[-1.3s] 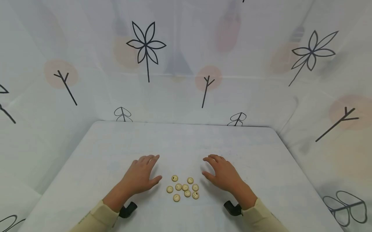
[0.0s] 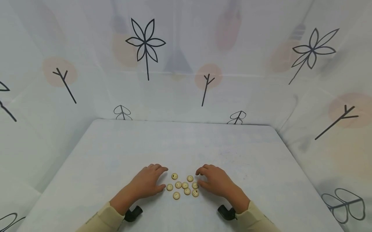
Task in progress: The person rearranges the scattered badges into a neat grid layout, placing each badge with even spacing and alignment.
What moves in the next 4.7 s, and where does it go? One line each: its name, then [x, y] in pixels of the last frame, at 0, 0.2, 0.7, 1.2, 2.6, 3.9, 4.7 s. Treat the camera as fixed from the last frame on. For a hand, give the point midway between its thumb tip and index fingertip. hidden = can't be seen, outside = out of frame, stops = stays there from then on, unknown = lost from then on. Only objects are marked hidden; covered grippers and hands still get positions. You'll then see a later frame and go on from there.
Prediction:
round cream badge: [170, 187] [170, 187] [170, 187] [170, 187] [169, 183] [164, 172] [160, 162]
left hand: [172, 179] [173, 181] [175, 187] [176, 190] [176, 185] [170, 173] [166, 163]

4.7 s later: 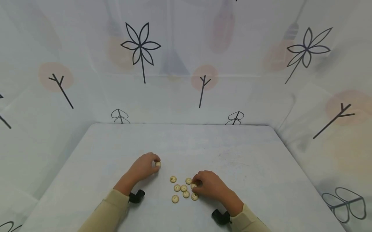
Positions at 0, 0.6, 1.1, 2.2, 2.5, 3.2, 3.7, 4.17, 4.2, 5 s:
round cream badge: [158, 164] [155, 159] [152, 157] [149, 153] stops
left hand: [164, 166] [161, 161] [157, 158] [153, 154] [152, 153] [151, 152] [152, 153] [158, 157] [159, 158] [173, 172]

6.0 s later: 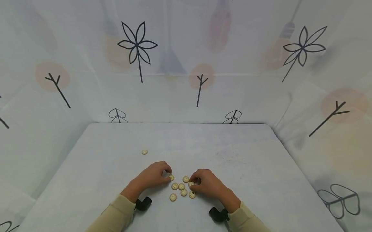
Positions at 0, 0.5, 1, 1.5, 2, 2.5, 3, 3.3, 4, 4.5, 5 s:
round cream badge with dark mark: [171, 178] [171, 178] [171, 178] [171, 176] [168, 170] [165, 167] [162, 165] [160, 162] [157, 158] [155, 156] [153, 154]
left hand: [176, 178] [177, 180] [177, 181] [176, 178] [173, 172] [171, 169] [168, 167] [167, 164] [163, 160] [160, 157] [158, 155]

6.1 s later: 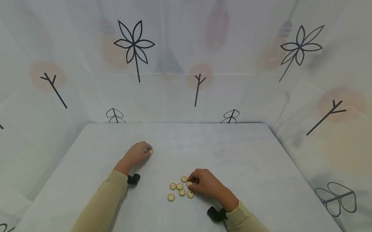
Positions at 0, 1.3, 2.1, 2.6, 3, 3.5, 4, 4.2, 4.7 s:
left hand: [156, 152] [157, 155] [164, 161] [168, 168] [170, 172] [173, 179] [176, 183] [176, 185] [178, 187]

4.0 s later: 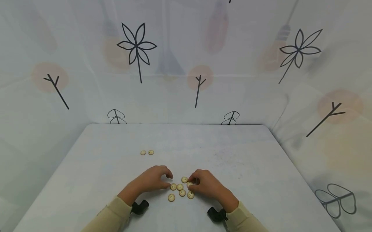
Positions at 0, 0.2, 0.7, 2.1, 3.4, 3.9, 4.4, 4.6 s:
round cream badge: [173, 187] [173, 187] [174, 187] [173, 185] [170, 171] [168, 166] [166, 163] [165, 161]
left hand: [177, 183] [177, 185] [178, 187] [179, 187] [175, 173] [174, 167] [172, 164] [171, 163]

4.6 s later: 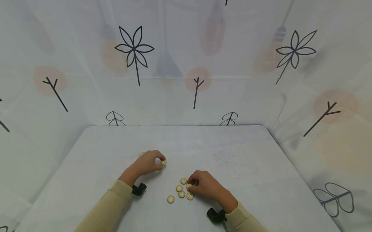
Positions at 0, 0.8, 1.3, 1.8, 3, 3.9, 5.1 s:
round cream badge: [163, 162] [160, 158] [159, 156] stops
left hand: [169, 164] [165, 159] [164, 157] [162, 155] [162, 155] [163, 159] [168, 171]

